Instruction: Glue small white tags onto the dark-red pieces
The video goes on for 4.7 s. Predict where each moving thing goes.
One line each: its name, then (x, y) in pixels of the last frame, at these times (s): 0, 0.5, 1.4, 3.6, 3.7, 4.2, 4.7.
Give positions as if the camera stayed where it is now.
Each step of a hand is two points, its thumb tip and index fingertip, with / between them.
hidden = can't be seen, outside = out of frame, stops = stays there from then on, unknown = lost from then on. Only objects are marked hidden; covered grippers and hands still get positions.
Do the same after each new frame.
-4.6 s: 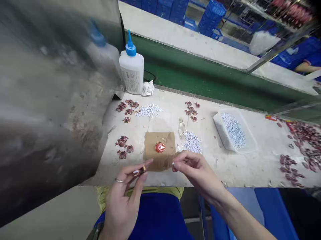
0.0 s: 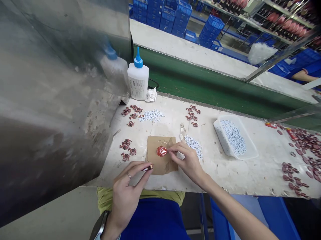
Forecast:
dark-red piece: (148, 167) (156, 174) (157, 173) (181, 109) stops
small white tag: (167, 151) (164, 172) (165, 172) hidden hidden hidden hidden
dark-red piece: hidden hidden hidden (119, 185) (127, 180) (138, 176) (139, 172)
small white tag: hidden hidden hidden hidden (179, 146) (169, 150) (166, 150)
left hand: (148, 171)/(151, 166) (154, 176)/(159, 173) (155, 177)/(155, 169) (120, 192)/(110, 190) (129, 185)/(120, 182) (141, 178)/(138, 173) (140, 175)/(140, 171)
right hand: (171, 152)/(167, 152) (168, 175)/(165, 173) (161, 181)/(157, 171) (182, 147)/(180, 150) (182, 148)/(179, 149) (170, 151)/(169, 151) (170, 150)/(167, 151)

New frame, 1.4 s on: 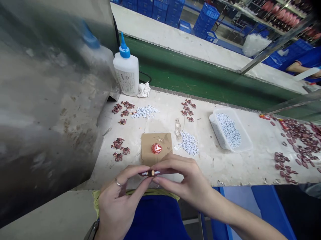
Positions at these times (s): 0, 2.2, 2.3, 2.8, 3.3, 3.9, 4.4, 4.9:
dark-red piece: (149, 173) (175, 104) stops
dark-red piece: hidden (109, 188) (119, 183) (130, 177) (131, 173) (141, 167) (151, 175) (151, 176)
small white tag: hidden hidden (174, 143) (163, 147) (160, 148) (160, 148) (158, 170) (156, 173)
left hand: (148, 177)/(147, 169) (110, 196)/(99, 195) (120, 188)/(110, 184) (132, 180)/(129, 174) (132, 177)/(132, 172) (143, 169)/(145, 164) (151, 177)/(153, 174) (150, 178)/(153, 175)
right hand: (153, 183)/(149, 172) (177, 144)/(175, 146) (177, 144)/(175, 145) (164, 148)/(163, 148) (165, 148)/(162, 149) (164, 149)/(162, 150) (161, 172)/(159, 173) (159, 177)/(154, 177)

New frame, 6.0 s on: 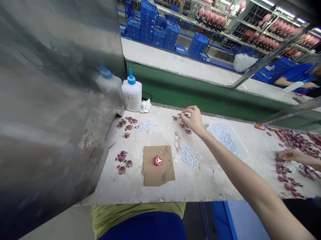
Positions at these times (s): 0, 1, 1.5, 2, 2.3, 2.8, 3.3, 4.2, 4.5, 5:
dark-red piece: (185, 115) (175, 116) stops
dark-red piece: hidden hidden hidden hidden (141, 187) (143, 185) (138, 179) (146, 182) (147, 183) (151, 189)
small white tag: hidden hidden (177, 164) (178, 161) (173, 159) (163, 161) (162, 160) (162, 160) (163, 163) (156, 187)
right hand: (181, 114)/(180, 115) (180, 160)/(178, 161) (180, 162)/(181, 164) (179, 161)/(180, 163) (176, 160)/(176, 163) (166, 162)/(164, 163) (166, 161)/(163, 162) (166, 161)/(163, 162) (167, 164)/(164, 165) (160, 191)/(156, 190)

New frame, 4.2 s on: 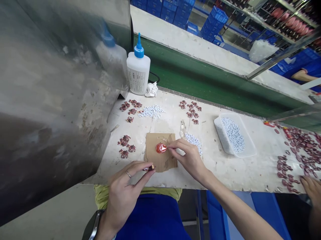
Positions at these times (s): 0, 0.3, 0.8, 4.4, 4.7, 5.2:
dark-red piece: (149, 168) (151, 169) (156, 175) hidden hidden hidden
small white tag: (166, 147) (168, 150) (162, 174) hidden hidden hidden
dark-red piece: hidden hidden hidden (112, 178) (133, 167) (140, 166)
small white tag: hidden hidden hidden (173, 147) (166, 148) (166, 148)
left hand: (150, 171)/(152, 166) (152, 171)/(153, 167) (154, 177)/(157, 174) (121, 178)/(119, 171) (136, 170)/(136, 164) (142, 170)/(141, 164)
right hand: (171, 148)/(167, 150) (172, 152)/(170, 152) (165, 178)/(162, 177) (175, 148)/(175, 149) (169, 149)/(167, 148) (170, 148)/(166, 149)

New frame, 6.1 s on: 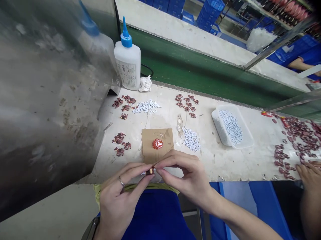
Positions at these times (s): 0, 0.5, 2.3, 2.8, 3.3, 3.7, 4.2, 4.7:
dark-red piece: hidden hidden hidden hidden (120, 177) (130, 168) (136, 168) (145, 167)
small white tag: hidden hidden hidden hidden (177, 140) (165, 144) (162, 143) (162, 154)
right hand: (158, 171)/(154, 171) (163, 177)/(150, 174) (185, 141)/(181, 142) (183, 144)/(179, 142) (179, 139)/(178, 142) (167, 146)/(164, 145) (167, 144)/(162, 146) (165, 155)/(162, 155)

